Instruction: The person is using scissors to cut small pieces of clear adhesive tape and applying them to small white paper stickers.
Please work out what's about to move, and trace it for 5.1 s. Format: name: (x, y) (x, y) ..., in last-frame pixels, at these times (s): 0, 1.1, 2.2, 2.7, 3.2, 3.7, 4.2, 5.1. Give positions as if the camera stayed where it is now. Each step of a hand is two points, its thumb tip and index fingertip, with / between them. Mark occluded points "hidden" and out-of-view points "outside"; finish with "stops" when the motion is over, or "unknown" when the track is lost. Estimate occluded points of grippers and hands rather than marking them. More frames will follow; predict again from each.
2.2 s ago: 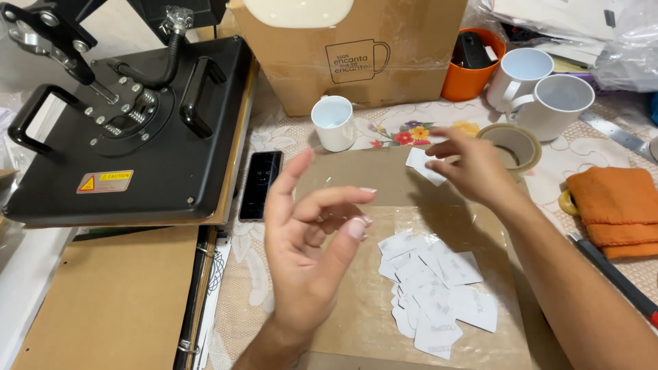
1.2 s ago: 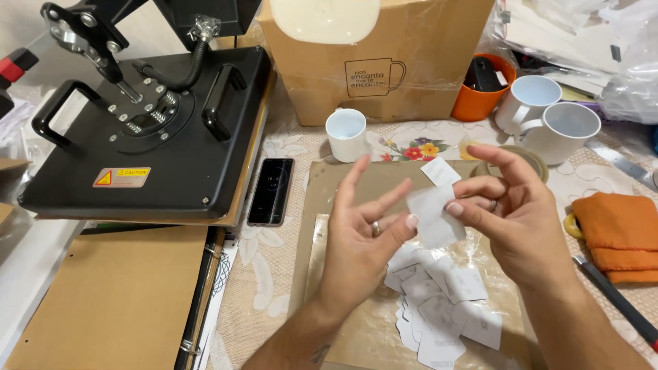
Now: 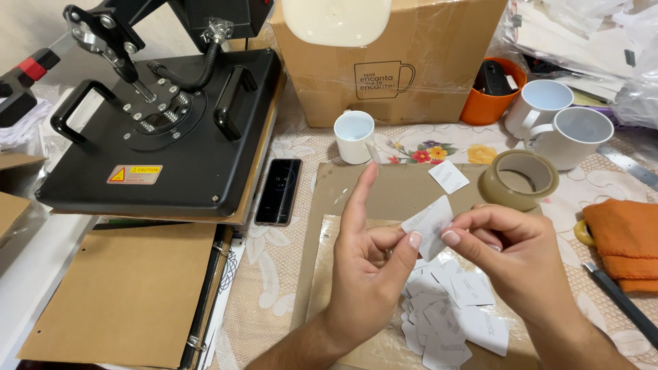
black-handled scissors: hidden hidden hidden (564, 312) (595, 327) (474, 313) (468, 305) (449, 271)
white paper sticker: (429, 227) (443, 272) hidden hidden hidden hidden hidden hidden
small piece of clear tape: hidden hidden (473, 259) (465, 259) (457, 259) (448, 258) (441, 248) (405, 227)
left hand: (415, 234)/(372, 164) (409, 235)/(416, 218) (456, 267)/(449, 262) (440, 259)/(437, 252) (460, 271)/(461, 267) (438, 263)/(444, 259) (430, 252)/(432, 247) (404, 230)/(374, 167)
right hand: (445, 234)/(447, 233) (444, 283)/(441, 258) (503, 279)/(493, 261) (572, 337)/(584, 306) (579, 355)/(580, 321) outside/(457, 328) (433, 347)/(452, 317) (449, 269)/(477, 262)

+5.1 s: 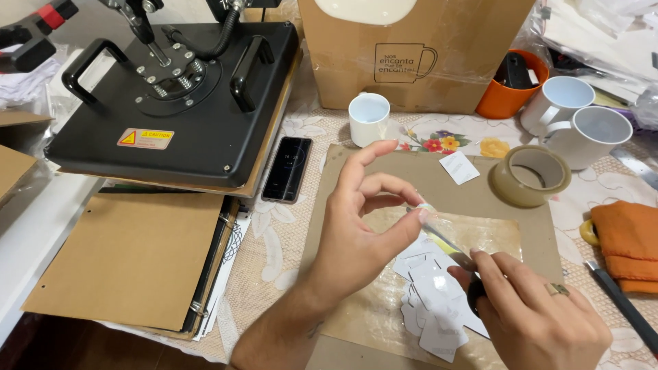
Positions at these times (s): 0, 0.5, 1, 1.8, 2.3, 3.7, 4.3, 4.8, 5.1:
black-handled scissors: (460, 259) (574, 288) (592, 316) stops
yellow illustrated sticker with white back: (459, 168) (459, 168) (459, 168) (459, 171) (489, 176) (482, 243) (448, 244) (443, 278) (443, 278)
small piece of clear tape: (424, 210) (450, 231) (474, 250) outside hidden hidden (417, 218) (498, 248) (482, 248)
left hand: (422, 212)/(397, 147) (440, 225)/(418, 156) (469, 258)/(454, 187) (464, 191)/(449, 132) (472, 176)/(457, 132) (463, 256)/(426, 181) (406, 248)/(408, 230) (479, 258)/(477, 255) (475, 259)/(473, 256)
right hand: (458, 258)/(487, 253) (570, 318)/(584, 293) (484, 266)/(478, 244) outside (610, 225)/(618, 225) (504, 238)/(516, 224) (474, 290)/(457, 274) (524, 227)/(521, 219) (507, 246)/(503, 230)

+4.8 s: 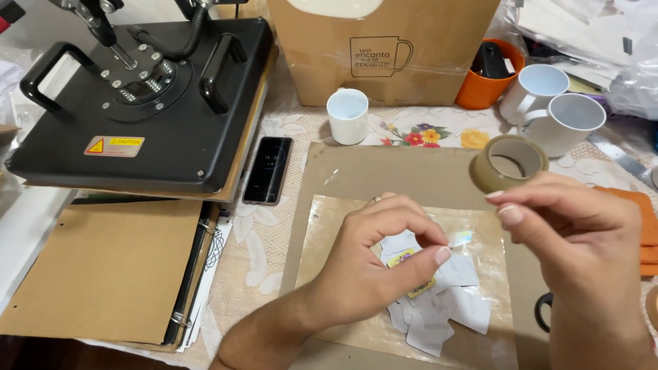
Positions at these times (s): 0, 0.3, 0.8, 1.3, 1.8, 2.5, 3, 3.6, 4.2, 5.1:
yellow illustrated sticker with white back: (411, 269) (411, 269) (411, 269) (411, 269) (411, 269) (411, 269) (411, 269) (411, 269) (411, 269) (420, 284)
small piece of clear tape: (462, 238) (447, 239) (457, 243) (460, 257) (463, 271) (459, 251) (452, 248) (442, 239) (452, 248) (500, 226)
left hand: (443, 250)/(442, 247) (440, 251)/(437, 248) (445, 255)/(445, 253) (436, 245)/(438, 242) (456, 270)/(466, 283) (450, 256)/(446, 253) (444, 249)/(434, 194) (437, 243)/(425, 163) (447, 249)/(453, 223) (401, 292)/(413, 269)
right hand: (491, 214)/(488, 206) (475, 234)/(471, 218) (470, 242)/(473, 241) (498, 240)/(486, 241) (469, 254)/(461, 267) (467, 267)/(466, 258) (462, 263)/(461, 250) (476, 244)/(454, 239) (462, 261)/(460, 244) (513, 255)/(513, 224)

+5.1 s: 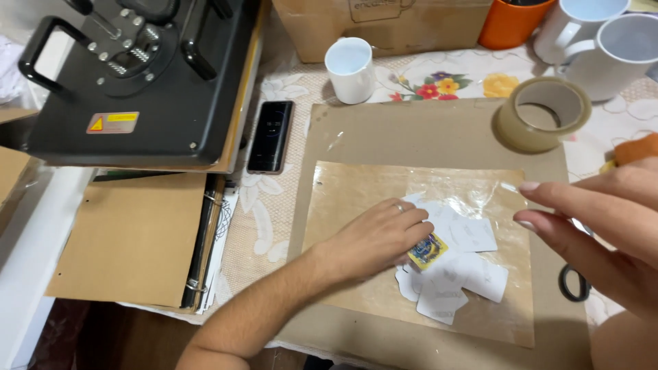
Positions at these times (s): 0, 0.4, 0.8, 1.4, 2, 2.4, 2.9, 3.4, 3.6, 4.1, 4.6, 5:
yellow illustrated sticker with white back: (427, 250) (377, 251) (390, 269) (390, 269) (390, 269) (390, 269) (390, 269) (390, 269) (390, 269) (390, 268) (386, 256) (397, 272)
small black rectangular sticker: hidden hidden hidden (386, 180) (387, 208) (396, 232) (418, 228) (426, 194) (365, 190) (435, 198) (451, 239) (451, 239)
small piece of clear tape: (509, 187) (475, 173) (451, 164) (430, 155) (484, 126) hidden hidden hidden hidden hidden hidden hidden
left hand: (408, 258)/(420, 234) (383, 275)/(386, 234) (402, 232)/(401, 203) (372, 185)/(380, 166) (378, 203)/(391, 193) (393, 224)/(402, 211) (409, 224)/(419, 198) (303, 148)/(311, 144) (353, 207)/(357, 204) (379, 281)/(381, 246) (369, 260)/(371, 264) (363, 308)/(373, 295)
right hand: (522, 220)/(524, 184) (492, 222)/(494, 180) (442, 204)/(448, 189) (436, 193)/(435, 158) (487, 173)/(486, 135) (467, 272)/(464, 213) (435, 232)/(439, 184) (444, 210)/(459, 165) (380, 204)/(388, 175) (449, 217)/(451, 183) (426, 294)/(436, 255) (399, 324)/(418, 285)

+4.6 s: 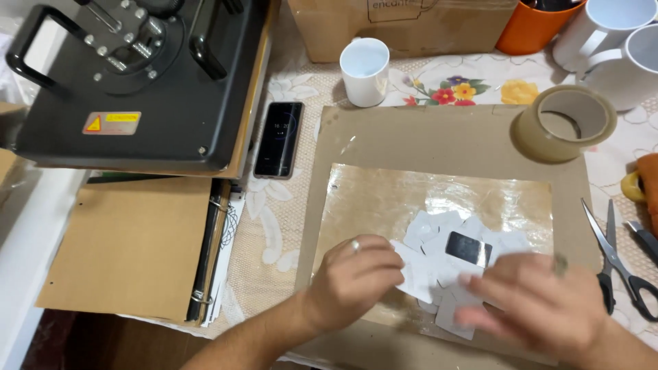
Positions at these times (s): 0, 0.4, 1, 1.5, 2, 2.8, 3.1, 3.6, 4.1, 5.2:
yellow illustrated sticker with white back: (413, 272) (434, 294) (443, 294) (448, 290) (430, 255) (365, 183) (361, 180) (360, 183) stops
left hand: (394, 275)/(397, 279) (405, 336)/(409, 318) (407, 328)/(416, 314) (418, 293)/(429, 282) (430, 264)/(426, 249) (351, 230)/(309, 154) (352, 233)/(315, 156) (351, 233)/(326, 163) (353, 230)/(349, 180) (361, 229)/(353, 188)
right hand: (456, 313)/(468, 273) (429, 345)/(453, 305) (465, 316)/(456, 304) (472, 308)/(456, 291) (439, 266)/(438, 259) (379, 173)/(381, 165) (373, 169)/(379, 154) (371, 172)/(379, 156) (370, 172)/(380, 155) (368, 173)/(373, 158)

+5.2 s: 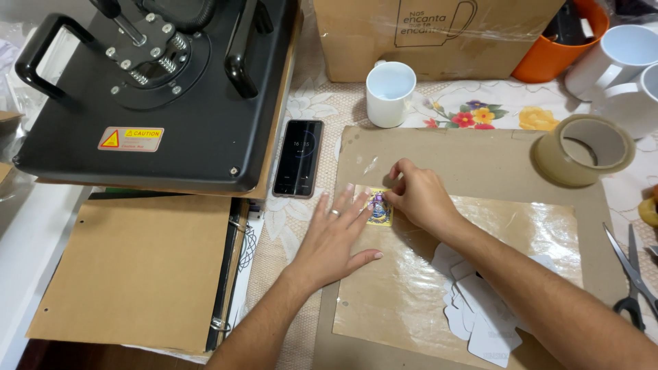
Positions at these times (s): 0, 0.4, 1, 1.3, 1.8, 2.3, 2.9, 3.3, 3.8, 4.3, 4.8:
strip of clear tape: hidden hidden hidden (403, 107) (405, 110) (405, 106) (404, 100) (461, 134) (611, 224) (585, 276) (584, 282)
left hand: (385, 255)/(374, 212) (401, 251)/(385, 209) (410, 256)/(391, 203) (411, 257)/(394, 201) (383, 130)/(385, 114) (381, 101)/(382, 101) (381, 99)/(383, 100) (383, 100)/(386, 84) (555, 255)/(571, 258) (579, 282)/(616, 306) (582, 287)/(607, 308)
right hand: (388, 196)/(393, 180) (402, 201)/(405, 184) (419, 114)/(411, 117) (404, 110)/(400, 114) (409, 111)/(407, 117) (410, 105)/(411, 110) (409, 100)/(410, 105) (483, 162)/(478, 158) (645, 238)/(628, 250) (593, 258)/(579, 267) (587, 259)/(570, 272)

